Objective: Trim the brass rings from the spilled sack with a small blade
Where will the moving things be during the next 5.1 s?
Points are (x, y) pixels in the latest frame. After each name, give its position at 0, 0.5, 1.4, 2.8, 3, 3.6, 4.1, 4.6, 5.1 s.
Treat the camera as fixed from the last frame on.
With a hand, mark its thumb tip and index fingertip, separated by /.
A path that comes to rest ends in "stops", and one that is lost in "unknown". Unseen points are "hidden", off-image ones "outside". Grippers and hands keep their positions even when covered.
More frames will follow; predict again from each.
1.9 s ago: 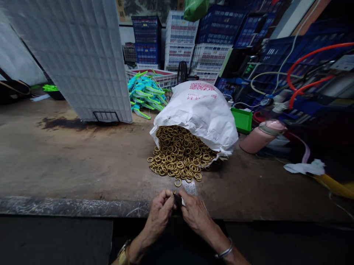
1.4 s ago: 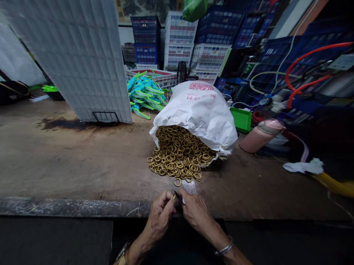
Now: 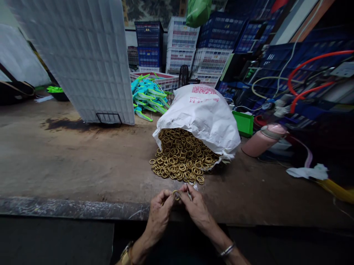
small blade with white handle: (189, 194) (189, 191) (183, 203) (198, 189) (190, 192) (188, 196) (185, 194) (180, 205) (185, 197)
brass ring: hidden hidden hidden (189, 192) (181, 199) (177, 203) (176, 199) (174, 197) (180, 206)
left hand: (176, 194)/(176, 202) (180, 199)/(178, 209) (176, 198)/(175, 206) (179, 197)/(177, 198) (178, 199)/(178, 194) (175, 205)/(180, 202) (178, 199)/(177, 211) (174, 197)/(173, 205) (180, 209)/(177, 218)
right hand: (179, 191)/(180, 196) (179, 190)/(182, 197) (186, 209)/(177, 204) (190, 189)/(191, 187) (180, 197)/(182, 194) (178, 202)/(177, 201) (177, 195)/(178, 202) (185, 211)/(175, 206) (189, 204)/(183, 199)

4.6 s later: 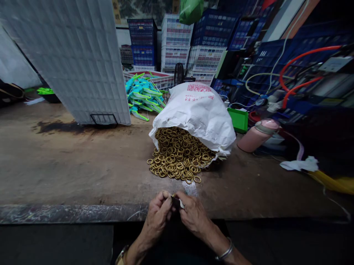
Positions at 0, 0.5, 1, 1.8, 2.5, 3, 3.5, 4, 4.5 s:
small blade with white handle: (179, 203) (184, 196) (199, 177) (185, 193) (184, 195) (178, 203) (180, 202) (195, 190) (189, 188)
handful of brass rings: hidden hidden (165, 213) (163, 202) (162, 204) (162, 206) (162, 208) (161, 210) (161, 212)
brass ring: (173, 197) (178, 205) hidden hidden hidden hidden hidden hidden hidden
brass ring: (197, 179) (197, 179) (189, 185) (174, 195) (175, 195) (171, 198) (172, 198) (171, 199) hidden
left hand: (172, 196)/(171, 204) (178, 208)/(175, 217) (170, 197)/(172, 195) (175, 196)/(174, 201) (173, 196)/(172, 204) (173, 197)/(171, 205) (173, 199)/(171, 207) (168, 200)/(168, 207) (165, 196)/(168, 195)
right hand: (184, 209)/(174, 205) (188, 202)/(181, 197) (199, 178)/(198, 177) (177, 191)/(179, 198) (181, 196)/(177, 197) (184, 207)/(175, 202) (183, 207)/(175, 204) (195, 192)/(189, 188) (191, 190)/(187, 185)

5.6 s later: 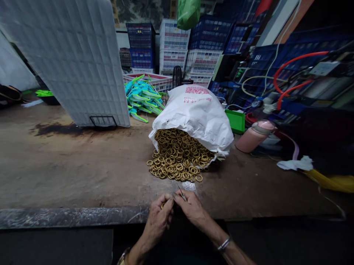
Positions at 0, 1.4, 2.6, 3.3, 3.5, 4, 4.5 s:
small blade with white handle: (183, 195) (180, 206) (182, 207) (181, 204) (190, 191) (201, 176) (194, 191)
handful of brass rings: (162, 206) (162, 209) (161, 209) (161, 212) (163, 216) (165, 216) (164, 206)
brass ring: (173, 197) (174, 198) (173, 199) (173, 203) (177, 208) hidden hidden
brass ring: (199, 178) (199, 178) (199, 178) (199, 178) (199, 178) (192, 187) (185, 196)
left hand: (174, 197)/(173, 207) (173, 200)/(173, 208) (174, 200)/(172, 207) (174, 206)/(173, 215) (174, 209)/(175, 215) (169, 201)/(173, 199) (175, 199)/(174, 198)
right hand: (173, 195)/(176, 204) (185, 213)/(174, 206) (185, 212)/(175, 207) (186, 211)/(176, 204) (195, 195)/(188, 188) (200, 178)/(200, 176) (185, 189)/(186, 192)

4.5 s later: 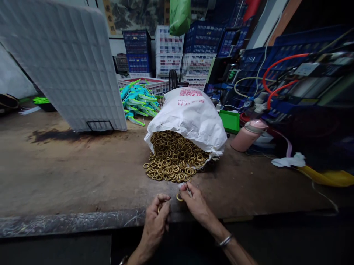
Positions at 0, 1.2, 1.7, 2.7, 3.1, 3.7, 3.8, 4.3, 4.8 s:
small blade with white handle: (189, 191) (184, 193) (178, 206) (180, 169) (177, 168) (182, 191) (184, 191) (180, 195) (179, 194)
handful of brass rings: (159, 208) hidden (157, 210) (160, 219) (158, 217) (159, 207) stops
brass ring: (180, 197) (172, 202) (168, 200) hidden hidden hidden hidden hidden hidden
left hand: (170, 201)/(169, 199) (171, 202)/(171, 210) (167, 200)/(167, 208) (164, 199)/(170, 210) (163, 198)/(165, 203) (170, 199)/(174, 197) (170, 202)/(176, 200) (169, 201)/(170, 206) (169, 199)/(167, 209)
right hand: (181, 190)/(182, 193) (173, 195)/(175, 204) (175, 207)/(171, 208) (180, 170)/(180, 168) (180, 169)/(178, 169) (173, 195)/(173, 196) (174, 196)/(174, 196) (170, 195)/(173, 202) (169, 195)/(172, 202)

